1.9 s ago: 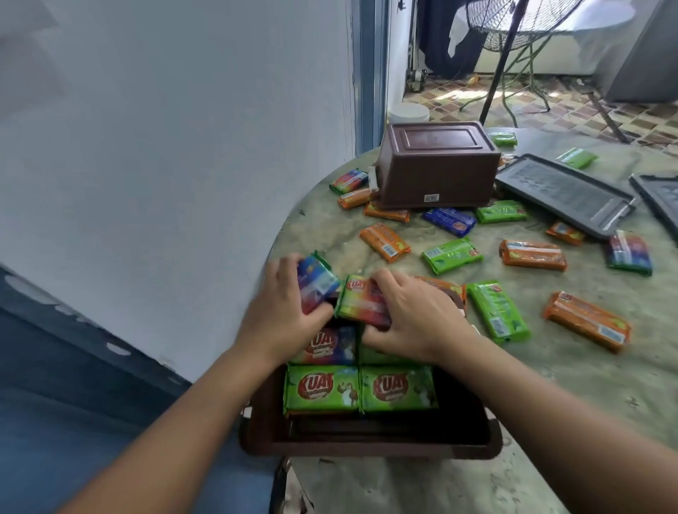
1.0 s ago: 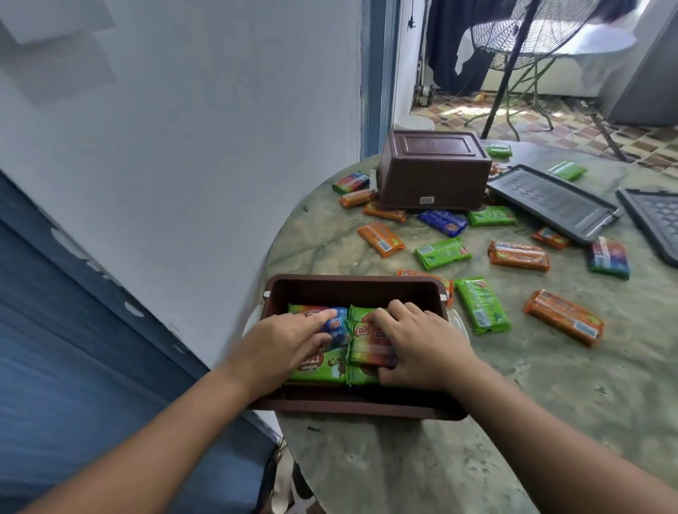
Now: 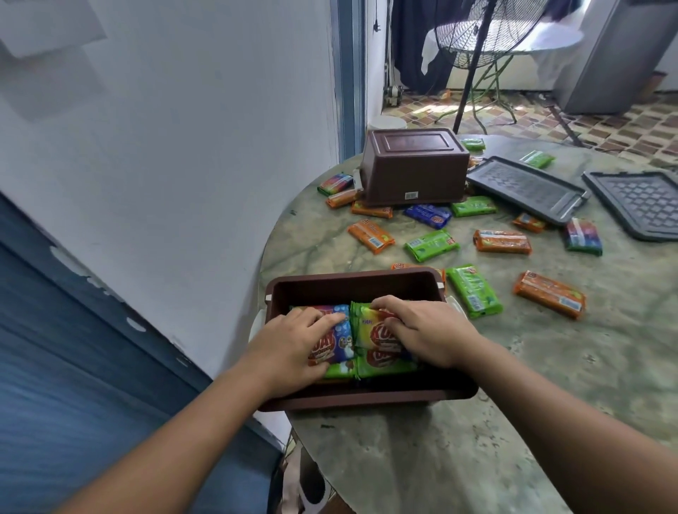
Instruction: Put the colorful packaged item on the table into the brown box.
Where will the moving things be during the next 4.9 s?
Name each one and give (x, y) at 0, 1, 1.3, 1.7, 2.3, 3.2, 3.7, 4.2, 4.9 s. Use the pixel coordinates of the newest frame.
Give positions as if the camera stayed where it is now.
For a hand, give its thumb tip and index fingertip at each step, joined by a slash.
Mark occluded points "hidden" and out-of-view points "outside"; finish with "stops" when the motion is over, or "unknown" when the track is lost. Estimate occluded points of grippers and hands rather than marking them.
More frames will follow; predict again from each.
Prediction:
rainbow soap packet: (323, 343) (326, 356) stops
rainbow soap packet: (386, 331) (389, 355) stops
orange soap packet: (371, 235) (371, 235) (371, 235) (371, 235) (371, 235) (364, 235) (347, 212) (326, 284) (327, 309)
orange soap packet: (417, 270) (417, 270) (417, 270) (417, 270) (417, 270) (420, 239) (411, 224) (387, 312) (382, 312)
left hand: (333, 362)/(340, 309) (333, 376)/(343, 325) (344, 383)/(343, 327) (354, 292)/(352, 288) (378, 236)/(377, 234) (371, 256)/(359, 229) (361, 232)/(334, 207) (337, 311)/(323, 268) (332, 319)/(336, 302)
right hand: (386, 313)/(372, 299) (384, 380)/(366, 330) (383, 378)/(371, 328) (395, 270)/(398, 275) (417, 275)/(407, 258) (410, 263)/(422, 236) (393, 245)/(416, 226) (382, 340)/(381, 288) (381, 329)/(370, 285)

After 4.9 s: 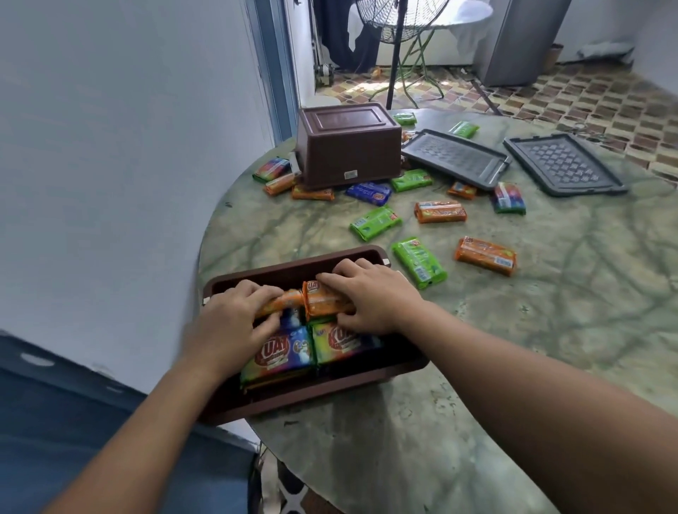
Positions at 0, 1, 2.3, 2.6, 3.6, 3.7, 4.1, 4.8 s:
orange soap packet: (274, 303) (273, 308) (406, 302) stops
orange soap packet: (332, 297) (331, 294) (475, 315) stops
brown plastic box with white latches: (309, 334) (309, 334) (309, 334) (310, 330) (440, 347) (447, 347) (452, 344) (452, 344)
left hand: (280, 312)/(283, 294) (280, 324)/(280, 302) (276, 300)/(247, 274) (248, 283)/(213, 288) (381, 271)/(351, 266) (388, 274)/(357, 264) (416, 236)/(410, 228) (411, 269)/(435, 252)
right hand: (334, 314)/(318, 271) (331, 305)/(315, 281) (330, 281)/(339, 247) (367, 266)/(375, 251) (524, 304)/(524, 283) (530, 306)/(530, 288) (503, 247)/(497, 254) (479, 273)/(483, 244)

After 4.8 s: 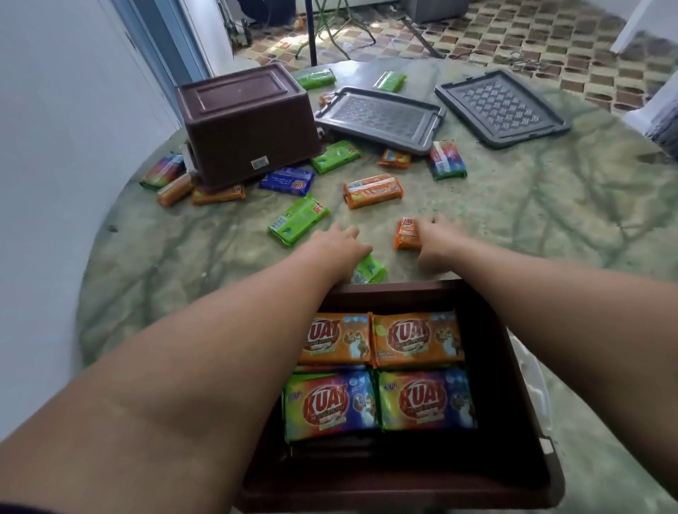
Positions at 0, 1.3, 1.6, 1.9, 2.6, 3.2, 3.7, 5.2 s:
green soap packet: (361, 268) (322, 345) (339, 372) (344, 375) (336, 388) (337, 387) (332, 386) (267, 402)
orange soap packet: (420, 234) (388, 307) (410, 359) (408, 361) (412, 366) (412, 366) (415, 380) (343, 345)
brown plastic box with white latches: (390, 392) (390, 392) (390, 392) (390, 392) (390, 392) (390, 392) (390, 392) (382, 377)
left hand: (344, 274)/(369, 246) (330, 385)/(300, 324) (349, 408)/(334, 349) (346, 395)/(332, 357) (355, 447)/(347, 353) (353, 445)/(351, 363) (355, 440)/(351, 358) (279, 325)/(263, 334)
right hand: (422, 261)/(422, 224) (380, 351)/(388, 284) (403, 406)/(400, 331) (399, 411)/(395, 335) (415, 429)/(405, 346) (420, 404)/(392, 358) (419, 388)/(393, 351) (468, 317)/(479, 314)

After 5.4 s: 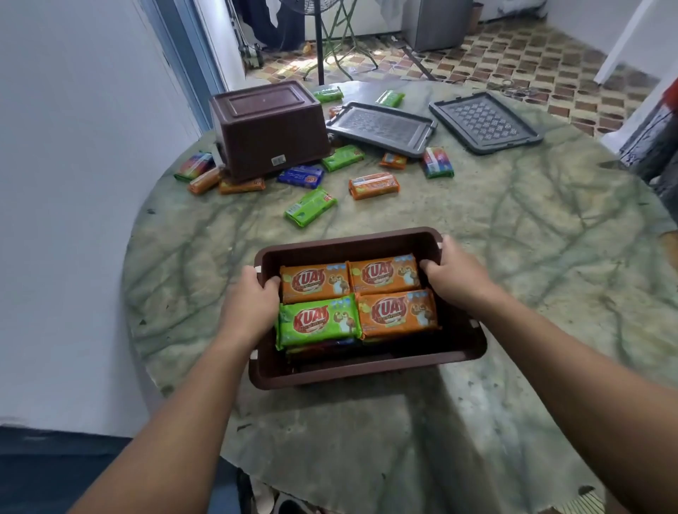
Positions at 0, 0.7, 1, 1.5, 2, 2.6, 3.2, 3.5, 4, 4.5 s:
brown plastic box with white latches: (362, 308) (311, 294) (321, 307) (331, 323) (356, 340) (413, 340) (514, 275) (538, 257) (565, 226) (597, 198)
left hand: (275, 273)/(267, 282) (211, 292)/(205, 299) (214, 337)/(203, 347) (225, 385)/(208, 395) (270, 434)/(253, 455) (346, 442)/(325, 473) (506, 365)/(493, 397) (533, 347)/(524, 374) (575, 311)/(571, 338) (615, 274)/(614, 298)
right hand: (424, 258)/(433, 255) (351, 231)/(351, 217) (342, 239)/(343, 229) (340, 250)/(339, 244) (348, 266)/(338, 256) (384, 265)/(367, 257) (453, 223)/(432, 220) (475, 212)/(459, 210) (496, 190)/(483, 190) (525, 169)/(510, 173)

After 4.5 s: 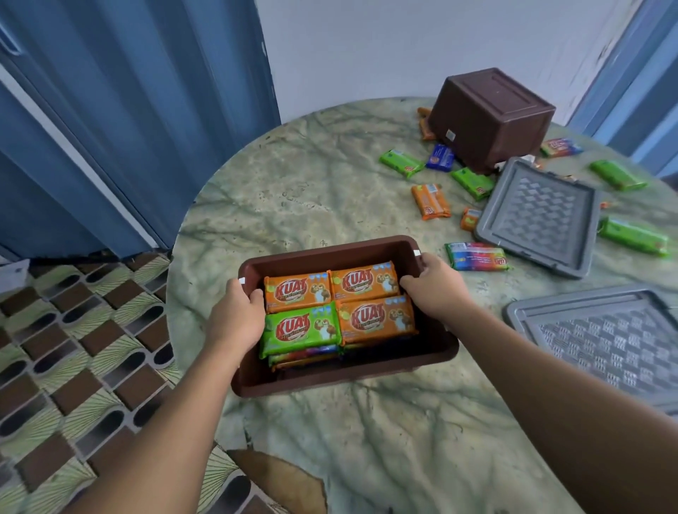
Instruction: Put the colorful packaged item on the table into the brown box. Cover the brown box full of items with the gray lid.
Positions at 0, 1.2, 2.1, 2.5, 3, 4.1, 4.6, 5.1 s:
brown plastic box with white latches: (341, 316) (354, 395) stops
gray patterned lid: (606, 350) (606, 350) (602, 357) (580, 321) (461, 288) (359, 347) (359, 355) (359, 354)
left hand: (255, 287)/(243, 290) (392, 272)/(363, 244) (561, 342)/(507, 330) (564, 277)/(493, 263) (431, 246)/(359, 237) (314, 314)/(252, 306) (311, 322)/(254, 316) (292, 336)/(254, 333)
right hand: (406, 275)/(409, 269) (506, 282)/(501, 292) (661, 344)/outside (650, 299)/outside (523, 257)/(561, 264) (399, 312)/(455, 267) (397, 309)/(445, 266) (397, 309)/(465, 269)

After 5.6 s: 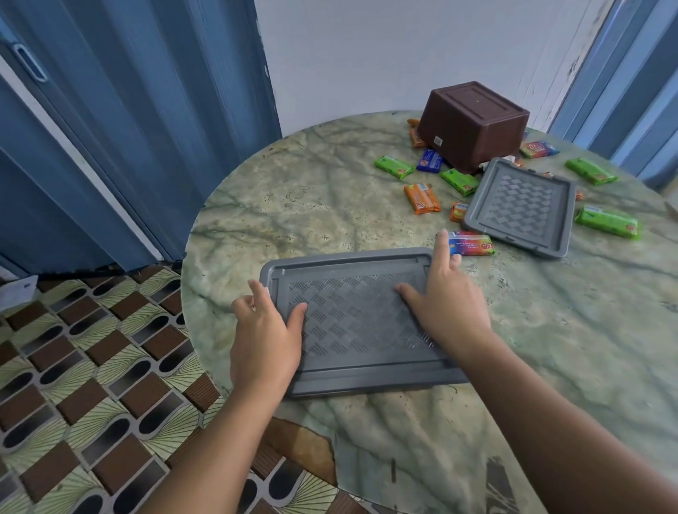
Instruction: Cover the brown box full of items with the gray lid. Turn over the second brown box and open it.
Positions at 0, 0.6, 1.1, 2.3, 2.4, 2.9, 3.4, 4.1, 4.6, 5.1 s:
gray patterned lid: (521, 207) (521, 207) (521, 207) (527, 204) (523, 208) (533, 198) (556, 233) (581, 341) (588, 335) (588, 335)
left hand: (300, 302)/(252, 278) (302, 303)/(263, 291) (436, 234)/(429, 237) (517, 224)/(500, 239) (505, 221)/(487, 242) (506, 216)/(491, 226) (529, 227)/(505, 253) (535, 329)/(484, 362) (529, 293)/(519, 299) (548, 207)/(561, 215)
right hand: (397, 285)/(444, 229) (425, 276)/(435, 289) (497, 234)/(494, 253) (559, 186)/(554, 180) (554, 180)/(548, 172) (533, 164)/(529, 164) (550, 199)/(546, 203) (567, 297)/(581, 295) (568, 262)/(592, 276) (567, 181)/(580, 191)

